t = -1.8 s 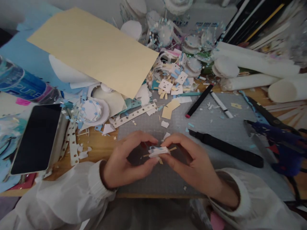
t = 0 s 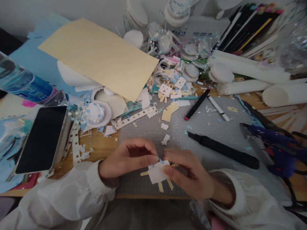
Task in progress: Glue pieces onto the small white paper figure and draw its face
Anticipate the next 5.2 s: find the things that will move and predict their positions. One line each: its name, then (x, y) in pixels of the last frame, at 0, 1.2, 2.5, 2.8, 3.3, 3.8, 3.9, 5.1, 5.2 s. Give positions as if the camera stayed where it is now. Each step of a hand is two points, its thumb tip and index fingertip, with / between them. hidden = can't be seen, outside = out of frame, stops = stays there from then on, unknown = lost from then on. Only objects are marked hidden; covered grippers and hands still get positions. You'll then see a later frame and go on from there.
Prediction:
small white paper figure: (158, 172) (159, 164) (154, 166) (158, 154) (167, 207) (170, 212) (171, 212) (139, 148) (135, 149)
left hand: (160, 160)/(157, 161) (158, 164)/(155, 172) (161, 172)/(149, 182) (162, 185)/(165, 173) unknown
right hand: (163, 167)/(174, 177) (162, 163)/(171, 171) (157, 170)/(167, 176) (167, 165)/(171, 173) outside outside outside (276, 199)/(273, 178) (258, 189)/(254, 164)

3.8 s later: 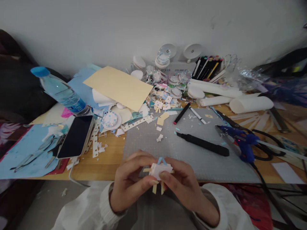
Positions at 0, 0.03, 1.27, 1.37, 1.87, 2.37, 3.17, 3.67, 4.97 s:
small white paper figure: (160, 171) (161, 171) (141, 140) (138, 141) (150, 150) (157, 149) stops
white pen: (198, 116) (198, 116) (198, 116) (198, 116) (198, 116) (198, 116) (198, 116) hidden (262, 156)
left hand: (158, 183)/(162, 165) (158, 182)/(161, 165) (138, 139)/(139, 139) (138, 141)/(140, 140) (145, 147)/(145, 147) (145, 141)/(148, 137) (179, 118)/(176, 118) (202, 118)/(203, 120) (130, 165)/(123, 189)
right hand: (160, 173)/(161, 184) (159, 173)/(161, 183) (219, 156)/(219, 147) (208, 151)/(208, 140) (173, 156)/(168, 147) (194, 151)/(189, 144) (192, 147)/(188, 140) (191, 147)/(188, 140) (229, 145)/(232, 155)

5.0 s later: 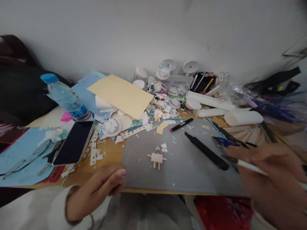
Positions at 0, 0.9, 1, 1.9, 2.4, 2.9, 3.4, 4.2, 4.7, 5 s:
small white paper figure: (157, 158) (155, 153) (155, 153) (154, 151) stops
white pen: (257, 169) (186, 149) (183, 151) (183, 161) (187, 157) (187, 161) (186, 162) stops
left hand: (133, 173)/(124, 199) (173, 190)/(166, 174) (174, 187)/(167, 175) (174, 173)/(176, 165) (175, 178)/(172, 172) (174, 178)/(172, 175) (174, 178)/(174, 173) (174, 177)/(174, 173) (172, 175)/(173, 171) (172, 175)/(173, 171)
right hand: (226, 158)/(229, 167) (162, 139)/(167, 142) (159, 141)/(165, 143) (157, 148)/(164, 153) (160, 145)/(166, 150) (160, 147)/(167, 152) (159, 149)/(166, 154) stops

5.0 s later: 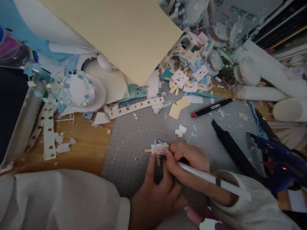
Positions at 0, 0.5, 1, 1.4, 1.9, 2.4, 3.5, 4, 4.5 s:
small white paper figure: (160, 150) (160, 151) (157, 149) (157, 149) (157, 149) (157, 149) (157, 149) (157, 149) (161, 144)
white pen: (206, 176) (215, 159) (244, 158) (301, 224) hidden hidden outside (209, 155) (199, 141)
left hand: (180, 187)/(181, 177) (183, 191)/(176, 179) (187, 213)/(171, 185) outside/(165, 226) outside/(189, 229) unknown
right hand: (168, 151)/(180, 166) (175, 143)/(190, 154) (230, 143)/(212, 131) (294, 213)/(268, 197) unknown

